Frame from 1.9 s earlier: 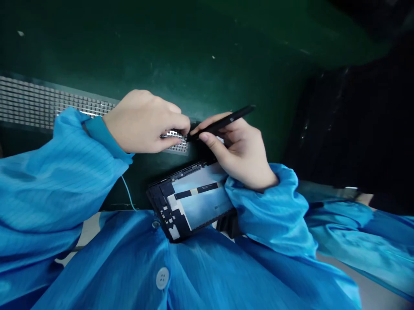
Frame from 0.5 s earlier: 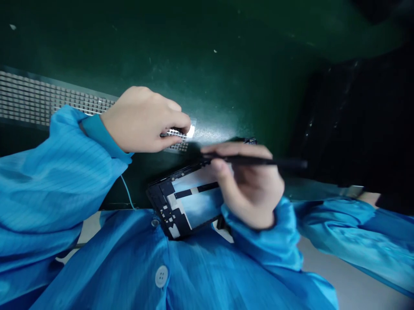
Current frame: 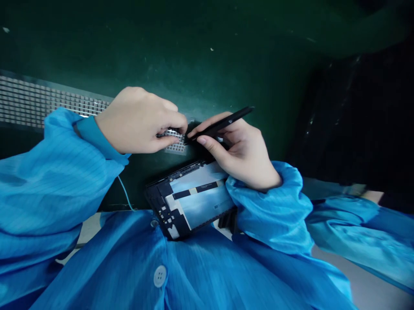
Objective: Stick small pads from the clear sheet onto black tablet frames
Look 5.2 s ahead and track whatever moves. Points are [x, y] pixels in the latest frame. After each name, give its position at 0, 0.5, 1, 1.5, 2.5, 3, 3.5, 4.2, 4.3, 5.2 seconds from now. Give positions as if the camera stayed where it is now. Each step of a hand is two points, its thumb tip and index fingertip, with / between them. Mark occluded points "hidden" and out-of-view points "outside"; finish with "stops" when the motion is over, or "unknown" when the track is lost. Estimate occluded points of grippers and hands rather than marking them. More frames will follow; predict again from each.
black tweezers: [220, 124] [275, 163] [276, 149] [220, 132] [285, 155] [220, 141] [232, 138] [298, 214] [296, 214] [283, 65]
black tablet frame: [199, 190] [199, 190] [199, 190] [199, 190] [199, 190] [199, 190] [199, 190] [212, 184] [211, 184] hidden
left hand: [175, 134]/[178, 134] [183, 128]/[178, 131] [185, 130]/[177, 129] [177, 132]/[177, 131] [187, 133]/[174, 126] [173, 132]/[177, 128] [174, 130]/[176, 127] [188, 197]/[182, 155] [187, 198]/[182, 157] unknown
right hand: [194, 139]/[192, 132] [247, 160]/[250, 158] [224, 152]/[224, 143] [195, 144]/[191, 139] [250, 152]/[251, 149] [197, 149]/[193, 144] [203, 147]/[202, 143] [271, 205]/[275, 204] [270, 205]/[275, 203] [229, 20]/[228, 36]

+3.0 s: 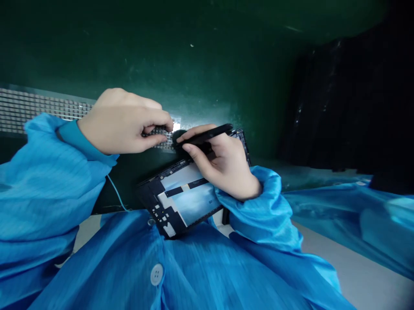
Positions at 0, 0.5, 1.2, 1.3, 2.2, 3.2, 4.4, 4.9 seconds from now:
black tweezers: [204, 136] [214, 133] [289, 204] [288, 204] [252, 58] hidden [206, 93] [206, 94]
black tablet frame: [195, 184] [195, 184] [204, 180] [203, 180] hidden hidden hidden hidden
black tablet frame: hidden hidden hidden hidden hidden outside [201, 173] [201, 173]
left hand: [162, 132]/[166, 128] [162, 130]/[165, 126] [181, 195]/[173, 153] [180, 196]/[174, 155] unknown
right hand: [183, 146]/[179, 141] [188, 144]/[187, 139] [263, 197]/[266, 195] [263, 197]/[267, 195] [189, 19]/[200, 34] outside [180, 110]/[181, 107] [178, 112]/[182, 109]

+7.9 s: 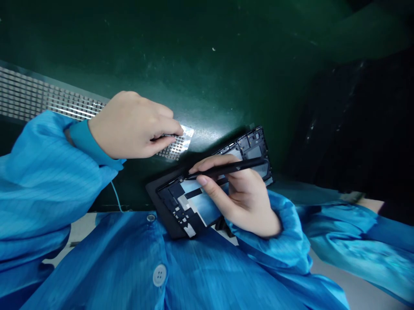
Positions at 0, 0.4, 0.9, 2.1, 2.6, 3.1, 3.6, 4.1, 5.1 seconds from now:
black tweezers: [226, 169] [243, 180] [236, 192] [231, 117] [290, 153] [227, 132] [223, 125] [318, 139] [219, 132]
right hand: [196, 177]/[195, 171] [215, 176]/[222, 169] [205, 182]/[211, 179] [199, 135]/[200, 131] [248, 150]/[251, 147] [196, 145]/[194, 140] [190, 135]/[191, 129] [275, 135]/[270, 137] [189, 141]/[188, 137]

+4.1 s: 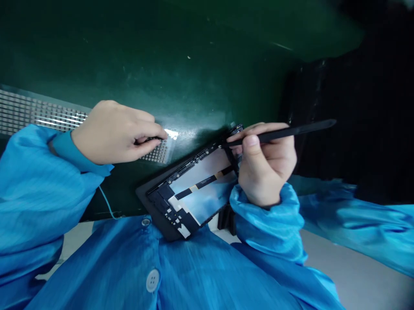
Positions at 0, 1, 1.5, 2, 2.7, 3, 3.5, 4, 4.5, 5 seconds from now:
black tweezers: [281, 133] [198, 134] [311, 172] [296, 191] [318, 61] outside [256, 49] [166, 151] [405, 201] [198, 115]
black tablet frame: [198, 185] [198, 185] [205, 181] [221, 188] [252, 200] outside outside outside outside hidden
black tablet frame: hidden hidden hidden hidden outside outside outside [98, 47] [203, 204] [188, 194]
clear sheet of small pads: [62, 118] [62, 118] [62, 118] [62, 118] [62, 118] [62, 118] [101, 146] [95, 145] [87, 144] [61, 135]
left hand: [158, 137]/[159, 136] [158, 138]/[161, 138] [178, 164]/[148, 157] unknown
right hand: [246, 133]/[243, 135] [172, 145]/[171, 141] [281, 167]/[276, 167] [269, 185]/[271, 184] [231, 220]/[248, 206] outside outside [128, 144]/[155, 167] [384, 200]/[322, 184] [174, 131]/[172, 126]

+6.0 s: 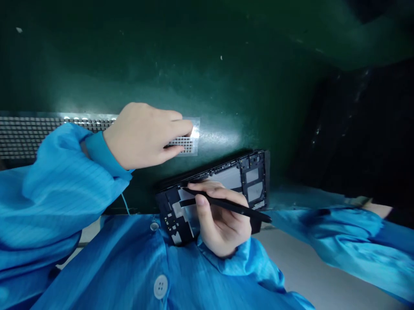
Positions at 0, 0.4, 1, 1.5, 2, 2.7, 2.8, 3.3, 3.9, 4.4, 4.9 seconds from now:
black tweezers: [226, 204] [241, 185] [227, 128] [236, 200] [242, 141] [262, 135] [314, 162] [279, 181] [231, 139] [270, 142] [292, 180]
clear sheet of small pads: [84, 131] [95, 125] stops
right hand: [197, 197]/[205, 196] [198, 179]/[202, 172] [197, 142]/[199, 137] [204, 191]/[209, 187] [202, 157]/[202, 149] [225, 149]/[226, 143] [255, 154]/[257, 152] [242, 173]/[248, 167] [199, 151]/[196, 144] [231, 150]/[227, 145] [251, 168]/[257, 164]

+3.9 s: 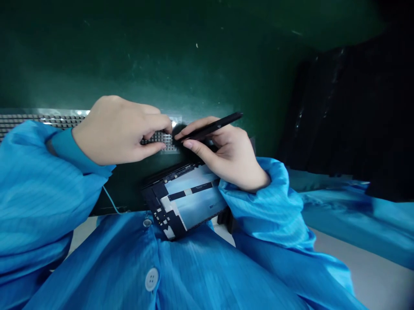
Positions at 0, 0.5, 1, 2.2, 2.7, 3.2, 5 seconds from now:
black tweezers: [209, 129] [244, 127] [270, 164] [288, 148] [286, 216] [286, 215] hidden
black tablet frame: [195, 190] [195, 190] [195, 190] [195, 190] [208, 184] [207, 183] outside
left hand: [162, 135]/[160, 134] [162, 135]/[161, 133] [166, 135]/[160, 131] [175, 150]/[162, 134] [195, 200]/[178, 164] [186, 199]/[177, 165] [34, 7]/[57, 16]
right hand: [180, 144]/[177, 137] [208, 139]/[205, 135] [233, 156]/[237, 152] [248, 156]/[244, 149] [258, 204]/[263, 204] [254, 204]/[263, 204] outside

